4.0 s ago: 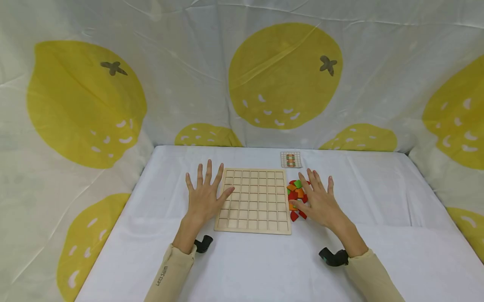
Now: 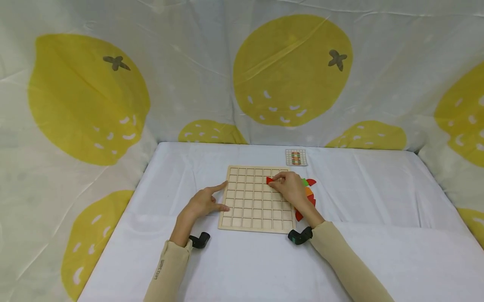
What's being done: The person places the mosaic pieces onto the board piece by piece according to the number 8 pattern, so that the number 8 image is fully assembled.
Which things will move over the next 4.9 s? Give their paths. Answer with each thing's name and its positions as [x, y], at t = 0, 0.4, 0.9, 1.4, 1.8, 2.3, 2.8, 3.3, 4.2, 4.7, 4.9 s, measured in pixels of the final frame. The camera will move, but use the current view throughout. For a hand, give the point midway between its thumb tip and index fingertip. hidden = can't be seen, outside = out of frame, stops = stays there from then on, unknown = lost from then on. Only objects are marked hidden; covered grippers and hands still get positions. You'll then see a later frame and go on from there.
orange square tile: [309, 191] [309, 191] [309, 191] [309, 191] [309, 191] [309, 191] [306, 191] [302, 190] [268, 182] [260, 179] [260, 179]
right hand: [266, 182] [264, 180] [262, 180] [280, 184] [298, 187] [302, 193] [303, 192] [300, 192] [264, 183] [257, 180] [257, 179]

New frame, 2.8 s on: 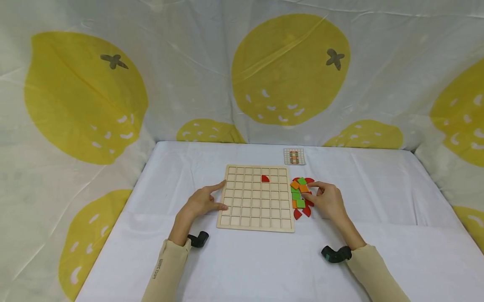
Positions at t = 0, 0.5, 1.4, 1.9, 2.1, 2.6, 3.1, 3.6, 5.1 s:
orange square tile: [304, 190] [301, 188] [267, 181] [259, 178] stops
right hand: [301, 191] [298, 191] [262, 182] [255, 179] [256, 178] [254, 178] [256, 177] [281, 179] [306, 182]

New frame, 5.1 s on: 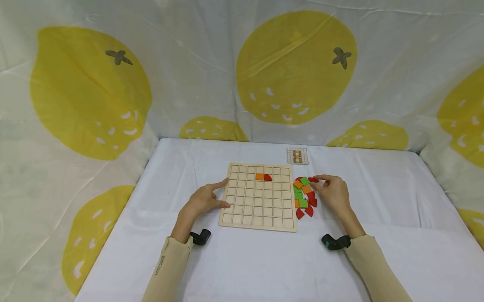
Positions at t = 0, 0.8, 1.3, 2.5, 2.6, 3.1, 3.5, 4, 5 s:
red quarter-circle tile: [313, 180] [315, 179] [280, 176] [251, 176] stops
right hand: [309, 182] [310, 180] [275, 178] [246, 176] [246, 176] [246, 175] [248, 176] [271, 179] [300, 181]

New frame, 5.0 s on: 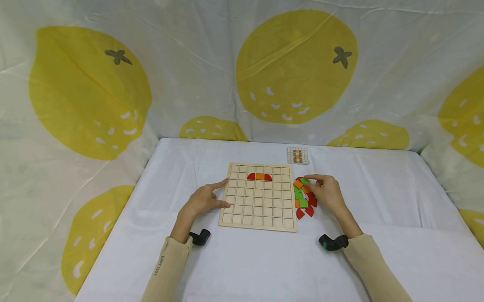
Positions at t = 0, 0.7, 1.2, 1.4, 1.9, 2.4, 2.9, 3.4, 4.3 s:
green square tile: [305, 180] [304, 179] [305, 179] [304, 178] [303, 178] [304, 179] [299, 179] [275, 184] [268, 184]
right hand: [300, 181] [300, 179] [301, 180] [301, 179] [301, 180] [302, 182] [296, 181] [271, 187] [267, 185]

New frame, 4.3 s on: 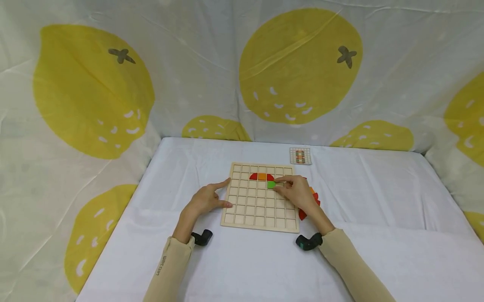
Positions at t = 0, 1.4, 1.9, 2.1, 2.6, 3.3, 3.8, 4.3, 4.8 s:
red quarter-circle tile: [317, 203] [317, 203] [317, 203] [316, 203] [315, 197] [314, 194] stops
right hand: [269, 185] [306, 187] [314, 194] [313, 200] [313, 198] [312, 194] [309, 195] stops

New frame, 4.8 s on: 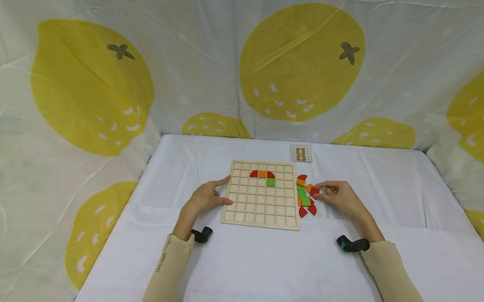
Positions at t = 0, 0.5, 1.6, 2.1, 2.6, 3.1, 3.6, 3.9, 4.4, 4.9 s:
red quarter-circle tile: [315, 190] [311, 191] [272, 190] stops
right hand: [309, 194] [304, 192] [267, 192] [267, 191] [264, 190] [279, 184] [303, 179] [301, 182] [299, 185] [297, 187]

